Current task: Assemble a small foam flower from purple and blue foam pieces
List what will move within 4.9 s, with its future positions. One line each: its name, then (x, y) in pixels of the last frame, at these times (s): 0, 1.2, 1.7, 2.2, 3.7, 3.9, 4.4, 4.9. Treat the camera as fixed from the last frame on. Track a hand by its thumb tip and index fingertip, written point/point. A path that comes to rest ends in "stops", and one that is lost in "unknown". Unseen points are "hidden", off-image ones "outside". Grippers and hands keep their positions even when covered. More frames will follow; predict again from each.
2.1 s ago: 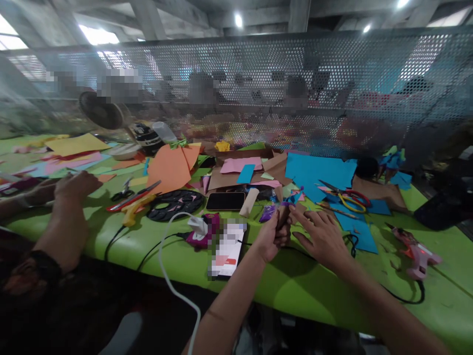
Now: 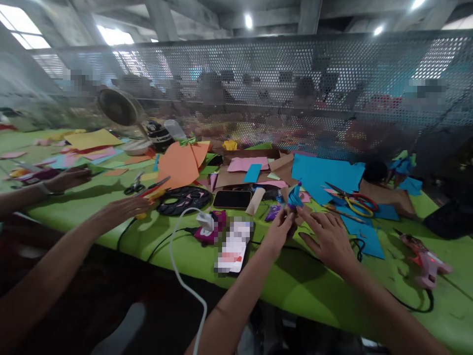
right hand: (302, 232)/(297, 210) (302, 234)/(297, 210) (303, 232)/(298, 210) (318, 223)/(313, 210) (305, 230)/(302, 207) stops

